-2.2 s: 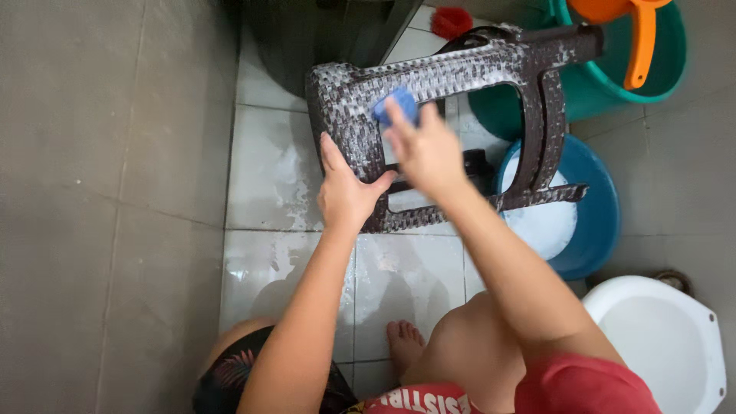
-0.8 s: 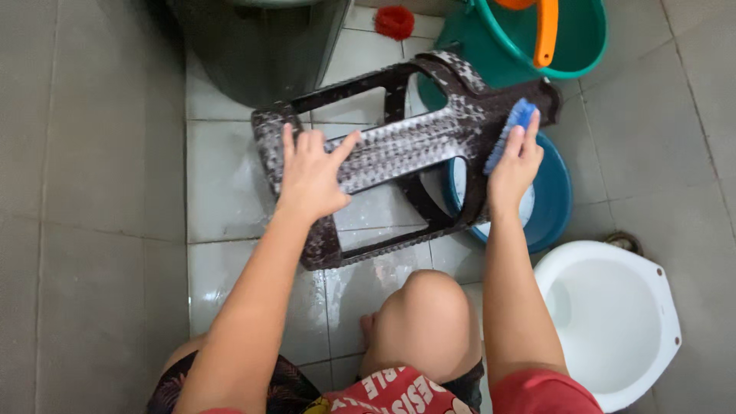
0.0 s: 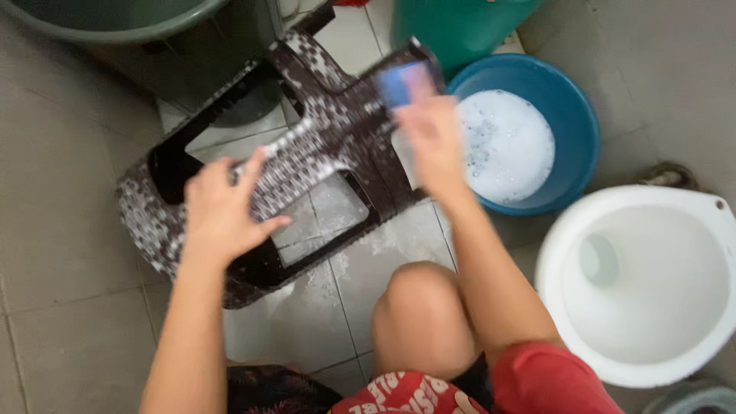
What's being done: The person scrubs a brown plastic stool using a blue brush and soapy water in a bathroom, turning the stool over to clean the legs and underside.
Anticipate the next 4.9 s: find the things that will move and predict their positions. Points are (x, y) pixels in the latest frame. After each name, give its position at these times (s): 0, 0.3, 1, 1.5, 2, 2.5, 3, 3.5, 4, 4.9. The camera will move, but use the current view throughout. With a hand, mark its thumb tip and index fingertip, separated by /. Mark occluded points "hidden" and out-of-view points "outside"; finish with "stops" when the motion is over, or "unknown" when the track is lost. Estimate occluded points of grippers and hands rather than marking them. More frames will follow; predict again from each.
brown plastic stool: (287, 167) (282, 137) (286, 135) (266, 150) (263, 159) stops
blue scrub brush: (405, 87) (505, 110) (474, 124) (367, 153) (427, 107) (388, 135) (423, 85) (412, 71) (365, 105) (424, 57)
left hand: (283, 224)/(259, 153) (283, 205)/(283, 133) (288, 208)/(287, 132) (283, 211)/(289, 133) (271, 211)/(287, 137) (272, 207)/(288, 134) (276, 212)/(288, 135) stops
right hand: (405, 116)/(417, 79) (498, 112)/(519, 104) (475, 116)/(477, 110) (379, 160)/(379, 126) (410, 129)/(412, 97) (391, 155)/(386, 126) (409, 106)/(409, 74) (394, 96)/(396, 70) (369, 126)/(363, 102) (416, 82)/(413, 52)

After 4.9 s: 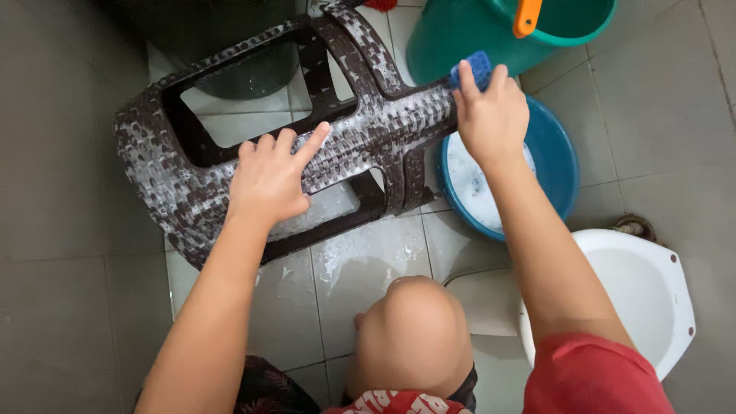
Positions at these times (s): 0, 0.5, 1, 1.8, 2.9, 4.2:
blue scrub brush: (471, 72) (470, 66) (482, 81) (478, 64) (294, 151) (357, 116)
left hand: (294, 196)/(324, 124) (294, 196)/(327, 125) (303, 197)/(328, 124) (301, 197)/(328, 126) (257, 224)/(143, 177) (258, 230)/(135, 186)
right hand: (457, 95)/(462, 65) (454, 85)/(465, 58) (462, 96)/(474, 69) (457, 85)/(470, 54) (295, 180)/(288, 148) (339, 134)/(341, 101)

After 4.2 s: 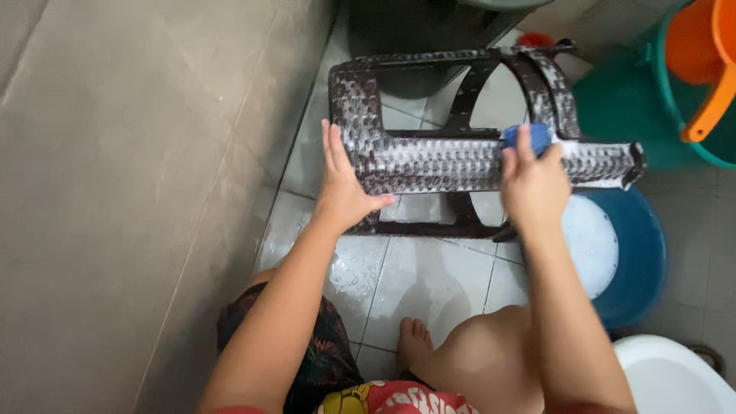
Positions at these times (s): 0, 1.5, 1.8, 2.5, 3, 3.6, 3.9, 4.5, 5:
brown plastic stool: (466, 144) (457, 153) (451, 146) (461, 153) (455, 152) (454, 150) (459, 148) (454, 150) (475, 156)
blue scrub brush: (527, 140) (405, 151) (516, 163) (389, 184) (383, 204) (494, 197) (425, 190) (592, 192) (423, 161)
left hand: (395, 199)/(329, 122) (383, 183)/(327, 126) (381, 204)/(348, 122) (349, 207)/(358, 127) (350, 207)/(354, 123) (350, 208)/(354, 125) (352, 206)/(357, 123) (356, 204)/(361, 123) (366, 201)/(339, 128)
right hand: (503, 150)/(518, 124) (394, 170)/(404, 143) (495, 167)/(509, 145) (383, 198)/(397, 172) (388, 213)/(398, 196) (480, 199)/(506, 192) (445, 197)/(462, 191) (567, 188)/(592, 181) (404, 177)/(420, 152)

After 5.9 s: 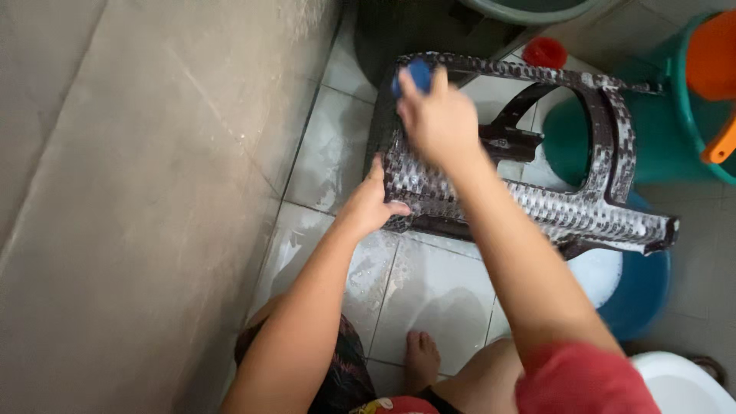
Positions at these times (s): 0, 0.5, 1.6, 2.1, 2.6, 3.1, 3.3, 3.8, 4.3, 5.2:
brown plastic stool: (517, 161) (521, 165) (499, 170) (492, 177) (482, 173) (492, 179) (472, 172) (458, 187) (529, 122) (529, 122)
blue scrub brush: (414, 80) (417, 107) (656, 316) (685, 334) (693, 336) (732, 314) outside (597, 198) (539, 181) (513, 181)
orange water dipper: (715, 63) (715, 63) (715, 63) (715, 63) (715, 63) (715, 63) (715, 63) (715, 63) (715, 63) (656, 64)
left hand: (409, 212)/(374, 152) (395, 226)/(383, 153) (558, 255)/(596, 191) (557, 248)/(555, 193) (550, 234)/(538, 177) (426, 129)/(437, 140) (373, 137)/(388, 154) (351, 155)/(361, 172) (529, 174)/(500, 180) (524, 169)/(496, 176)
right hand: (404, 111)/(402, 78) (405, 133)/(407, 97) (676, 310)/(678, 295) (696, 331)/(712, 319) (702, 333)/(720, 323) outside outside (604, 210)/(591, 176) (535, 207)/(570, 160) (623, 115)/(618, 121)

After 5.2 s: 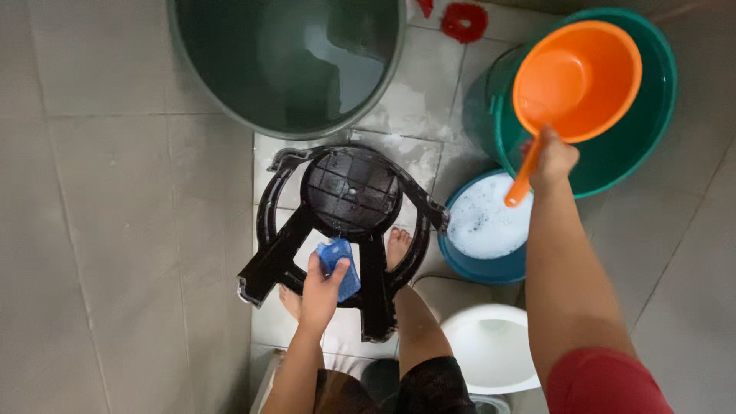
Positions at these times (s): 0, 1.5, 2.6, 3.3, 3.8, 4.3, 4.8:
blue scrub brush: (338, 267) (337, 291) (314, 267) (316, 274) (366, 265) (412, 260) (421, 250)
orange water dipper: (575, 84) (336, 148) (326, 274) (327, 277) (451, 286) (501, 284) (525, 249)
left hand: (344, 261)/(332, 253) (340, 289)/(328, 282) (323, 272)/(300, 261) (323, 275)/(303, 268) (368, 272)/(347, 253) (415, 273)/(399, 249) (426, 263)/(408, 239)
right hand: (546, 126)/(542, 130) (380, 170)/(395, 171) (366, 298)/(387, 297) (371, 303)/(389, 298) (471, 316)/(490, 321) (512, 311)/(532, 319) (537, 278)/(549, 285)

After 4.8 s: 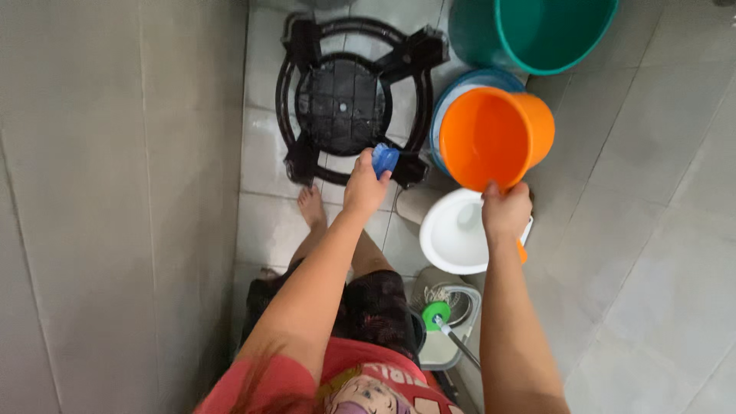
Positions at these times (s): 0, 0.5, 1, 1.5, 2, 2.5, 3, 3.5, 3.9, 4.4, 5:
brown plastic stool: (352, 103) (352, 103) (352, 103) (352, 103) (333, 110) (329, 102) (330, 105) (329, 106) (332, 109) (331, 111) (304, 115)
blue scrub brush: (384, 160) (387, 128) (365, 132) (405, 104) (449, 47) (428, 40) (431, 34) (439, 36) (441, 43) (440, 32) (486, 109)
orange water dipper: (495, 139) (499, 10) outside outside outside outside outside outside outside outside hidden
left hand: (388, 172)/(371, 149) (393, 138)/(372, 117) (375, 135)/(348, 121) (411, 107)/(394, 106) (418, 65)/(411, 39) (408, 58)/(409, 40) (408, 56)/(407, 44) (397, 55)/(398, 40) (399, 55)/(396, 41) (399, 51)/(390, 41) (303, 41)/(279, 32)
right hand: (492, 183)/(501, 190) (496, 93)/(511, 96) outside (406, 137)/(412, 85) (437, 71)/(445, 28) (422, 66)/(422, 27) (428, 63)/(430, 25) (430, 64)/(434, 27) (430, 66)/(432, 30) (423, 56)/(422, 19) (478, 112)/(489, 86)

